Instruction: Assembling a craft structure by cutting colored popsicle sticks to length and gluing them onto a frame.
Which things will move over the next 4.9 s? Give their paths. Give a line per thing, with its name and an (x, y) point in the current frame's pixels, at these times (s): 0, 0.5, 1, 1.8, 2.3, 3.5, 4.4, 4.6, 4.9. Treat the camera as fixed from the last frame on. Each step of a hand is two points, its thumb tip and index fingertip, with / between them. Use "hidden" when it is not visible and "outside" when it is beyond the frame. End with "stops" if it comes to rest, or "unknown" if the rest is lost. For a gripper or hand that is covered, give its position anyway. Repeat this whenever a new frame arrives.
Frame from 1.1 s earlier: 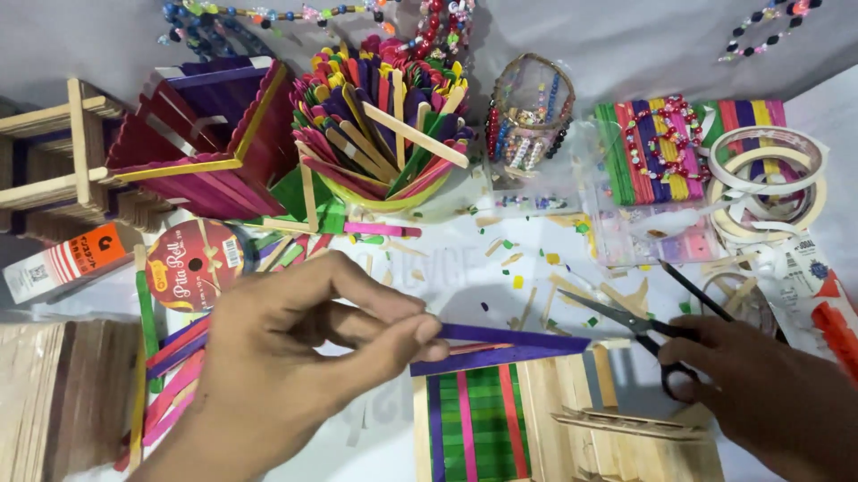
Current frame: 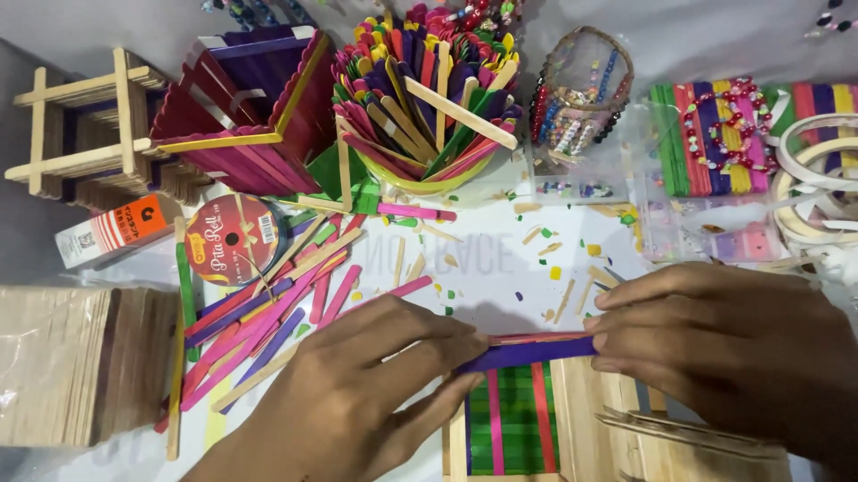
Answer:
purple popsicle stick: (526, 353) (556, 351) (559, 353) (538, 354) (540, 357) (541, 376) stops
left hand: (484, 381)/(482, 348) (483, 370)/(474, 363) (498, 350)/(506, 347) (433, 388)/(439, 356) (433, 384)/(452, 362) (470, 393)/(453, 375) (473, 391)/(451, 372) (474, 391)/(453, 371) (446, 417)/(456, 382)
right hand: (626, 362)/(593, 359) (632, 373)/(624, 348) (643, 374)/(623, 355) (642, 369)/(631, 347) (665, 369)/(632, 346) (658, 406)/(631, 370) (650, 441)/(609, 377) (655, 449)/(608, 377) (658, 442)/(614, 373)

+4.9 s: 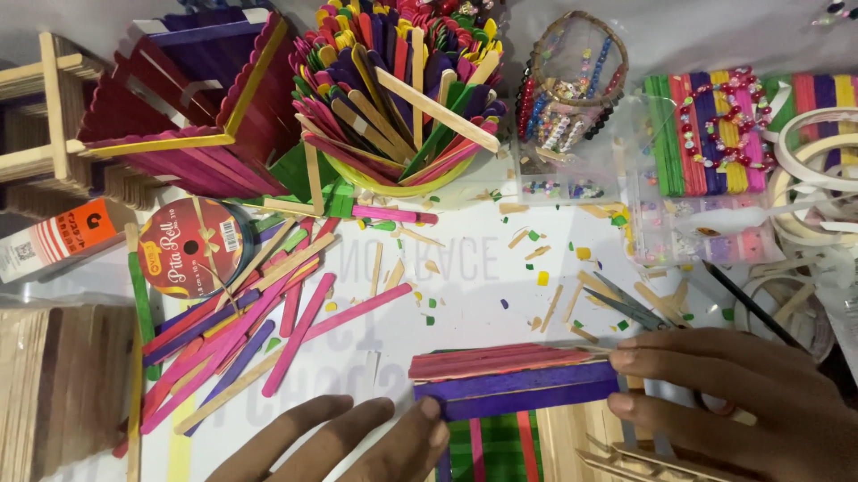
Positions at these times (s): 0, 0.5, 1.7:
purple popsicle stick: (530, 399) (526, 399) (539, 381)
left hand: (425, 448)/(436, 412) (429, 443)/(432, 428) (404, 451)/(440, 374)
right hand: (652, 466)/(607, 393) (654, 438)/(616, 390) (678, 434)/(641, 393)

